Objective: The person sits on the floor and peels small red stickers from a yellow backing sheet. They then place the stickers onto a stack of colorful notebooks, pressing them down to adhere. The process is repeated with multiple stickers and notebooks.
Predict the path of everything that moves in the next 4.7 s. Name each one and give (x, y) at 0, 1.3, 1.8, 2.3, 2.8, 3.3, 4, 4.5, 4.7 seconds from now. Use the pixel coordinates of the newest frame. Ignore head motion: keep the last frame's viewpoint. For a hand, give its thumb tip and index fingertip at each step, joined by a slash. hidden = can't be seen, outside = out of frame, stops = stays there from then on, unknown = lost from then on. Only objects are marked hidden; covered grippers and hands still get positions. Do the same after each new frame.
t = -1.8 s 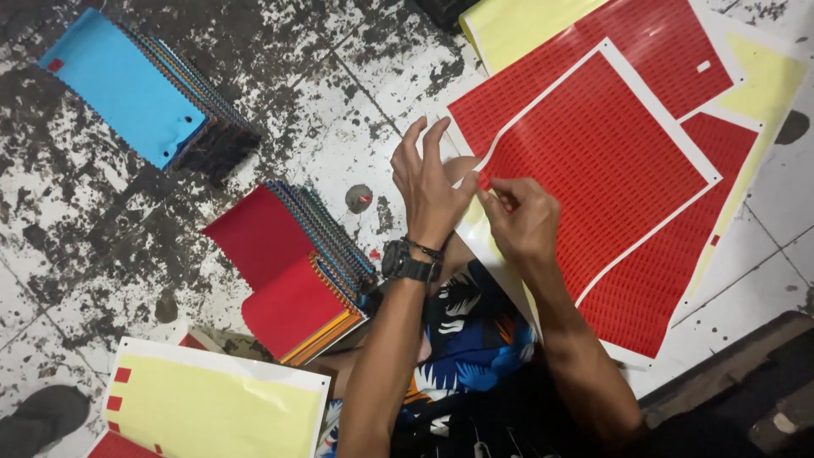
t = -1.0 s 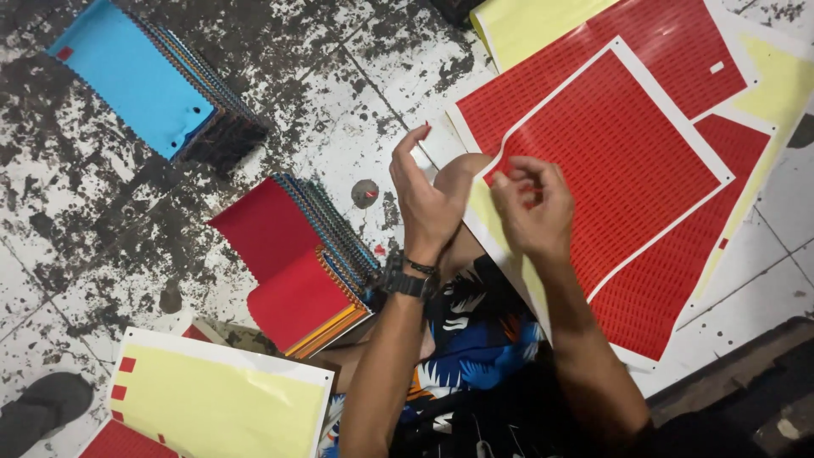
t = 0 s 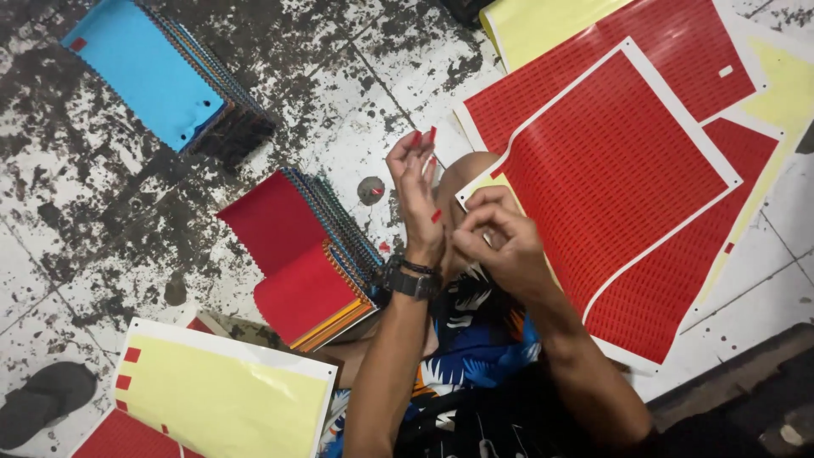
multicolored fabric swatch book: (303, 258) (303, 258) (303, 258) (303, 258) (317, 251) (333, 243) (334, 240) (329, 245) (327, 245)
small red sticker: (436, 216) hidden (341, 256) hidden hidden hidden hidden hidden hidden
left hand: (414, 158)/(414, 134) (459, 169)/(418, 138) (278, 217)/(267, 190) (138, 297)/(189, 265) (195, 254)/(180, 234) (248, 233)/(243, 226) (244, 239)/(237, 218) (228, 240)/(211, 217) (201, 252)/(185, 225)
right hand: (454, 235)/(461, 228) (494, 180)/(502, 178) (359, 284)/(368, 276) (216, 259)/(207, 247) (238, 208)/(242, 203) (249, 215)/(254, 212) (265, 195)/(250, 184) (242, 202)/(253, 199) (259, 219)/(268, 215)

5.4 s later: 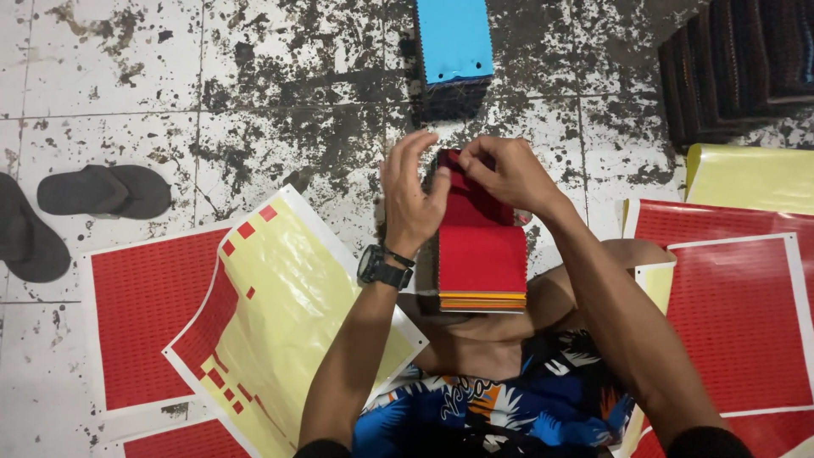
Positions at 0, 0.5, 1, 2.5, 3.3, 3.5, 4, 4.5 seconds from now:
small red sticker: hidden hidden hidden hidden (418, 152) (437, 167) (454, 178) (457, 170)
small red sticker: hidden hidden hidden hidden hidden (411, 204) (427, 213) hidden
left hand: (438, 168)/(438, 138) (442, 177)/(442, 170) (439, 180)/(448, 163) (444, 175)/(439, 170) (409, 158)/(409, 127) (412, 164)/(408, 124) (431, 169)/(435, 134) (440, 166)/(444, 137)
right hand: (461, 164)/(462, 164) (466, 165)/(466, 165) (471, 162)/(472, 149) (466, 165)/(467, 163) (470, 153)/(479, 163) (466, 199)/(466, 185) (469, 178)/(466, 176) (469, 177)/(467, 176)

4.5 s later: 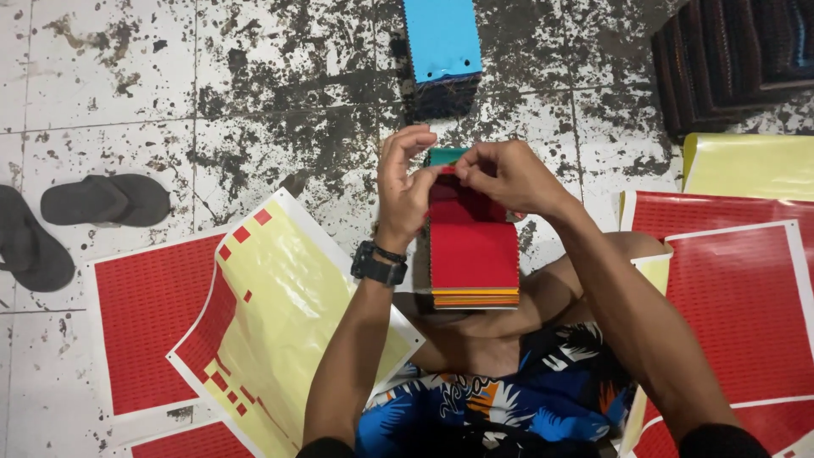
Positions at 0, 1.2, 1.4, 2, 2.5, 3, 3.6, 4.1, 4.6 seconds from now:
small red sticker: hidden hidden hidden hidden (441, 188) (454, 164) (443, 160) (441, 158) hidden
left hand: (430, 166)/(433, 137) (434, 174)/(438, 163) (434, 179)/(439, 162) (404, 154)/(402, 130) (435, 133)/(452, 114) (414, 143)/(418, 139) (434, 178)/(437, 168) (433, 177)/(438, 156) (425, 133)/(437, 112)
right hand: (460, 175)/(458, 175) (451, 161)/(453, 161) (464, 165)/(470, 157) (468, 178)/(472, 183) (453, 195)/(445, 193) (465, 174)/(462, 174) (452, 163)/(455, 160) (466, 157)/(470, 157) (450, 192)/(441, 189)

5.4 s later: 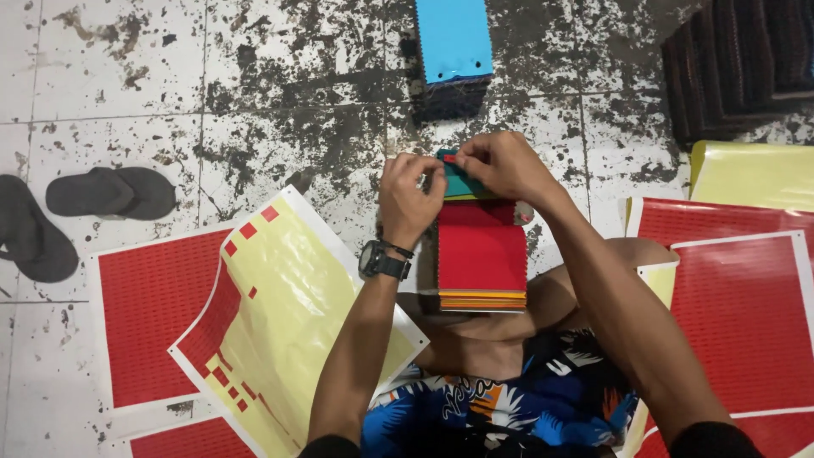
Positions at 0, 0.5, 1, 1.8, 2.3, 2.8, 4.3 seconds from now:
small red sticker: hidden hidden hidden (446, 203) (460, 160) (451, 159) hidden
left hand: (440, 173)/(440, 168) (438, 175)/(447, 166) (436, 174)/(441, 155) (430, 113)/(459, 99) (430, 154)/(433, 154) (443, 177)/(439, 175) (430, 165)/(452, 160)
right hand: (459, 168)/(458, 166) (459, 164)/(461, 164) (468, 160)/(471, 159) (457, 202)/(448, 197) (471, 170)/(469, 169) (460, 162)/(464, 164) (478, 223)/(456, 159)

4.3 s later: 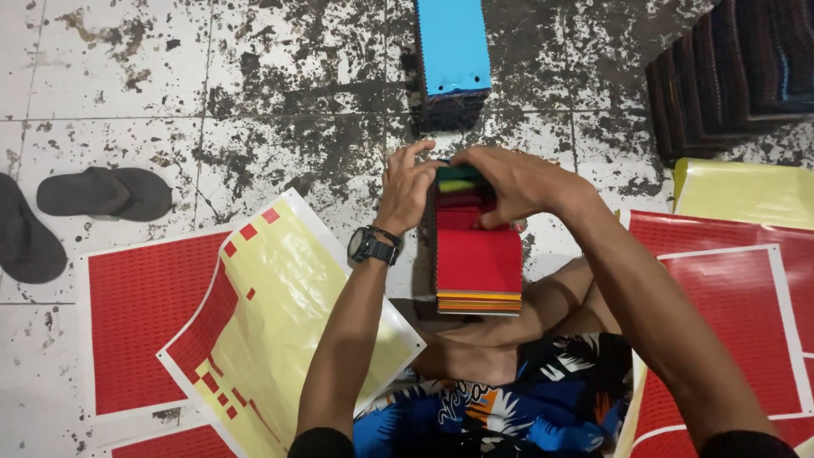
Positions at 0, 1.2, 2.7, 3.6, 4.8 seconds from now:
mostly peeled yellow sticker sheet: (284, 329) (284, 329) (284, 329) (313, 366) (328, 373)
left hand: (429, 171)/(450, 167) (455, 185)/(450, 172) (500, 282)/(485, 279) (336, 376)/(328, 353) (284, 330)/(270, 301)
right hand: (477, 227)/(456, 165) (503, 267)/(484, 263) (580, 330)/(589, 313) (299, 331)/(307, 268) (285, 323)/(304, 294)

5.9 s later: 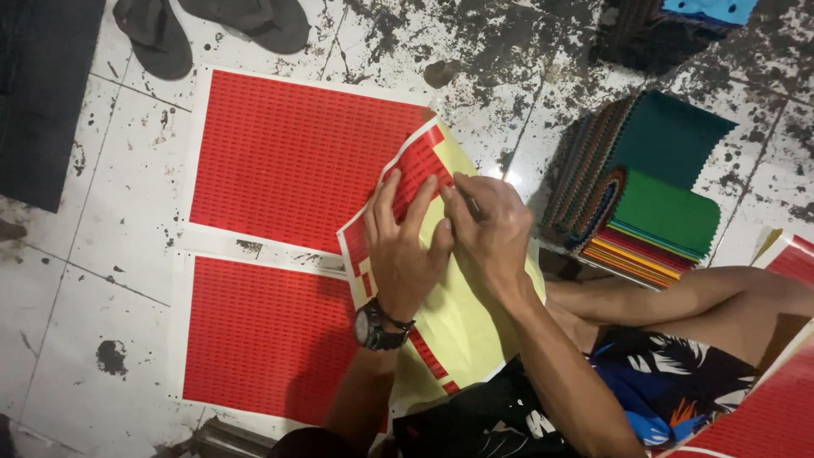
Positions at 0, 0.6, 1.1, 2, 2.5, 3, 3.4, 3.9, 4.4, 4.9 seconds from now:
small red sticker: hidden hidden hidden hidden hidden hidden (422, 176) (356, 138) (341, 132) hidden
left hand: (447, 218)/(433, 178) (462, 213)/(440, 182) (434, 204)/(424, 175) (423, 184)/(372, 150) (420, 192)/(378, 156) (416, 181)/(342, 153) (420, 191)/(357, 143) (435, 199)/(350, 149) (411, 179)/(347, 137) (406, 177)/(345, 139)
right hand: (442, 193)/(454, 179) (469, 192)/(466, 188) (433, 187)/(445, 175) (433, 184)/(447, 167) (432, 184)/(435, 175) (444, 186)/(451, 157) (425, 179)/(436, 164) (448, 202)/(434, 179) (416, 175)/(427, 159) (425, 163)/(427, 163)

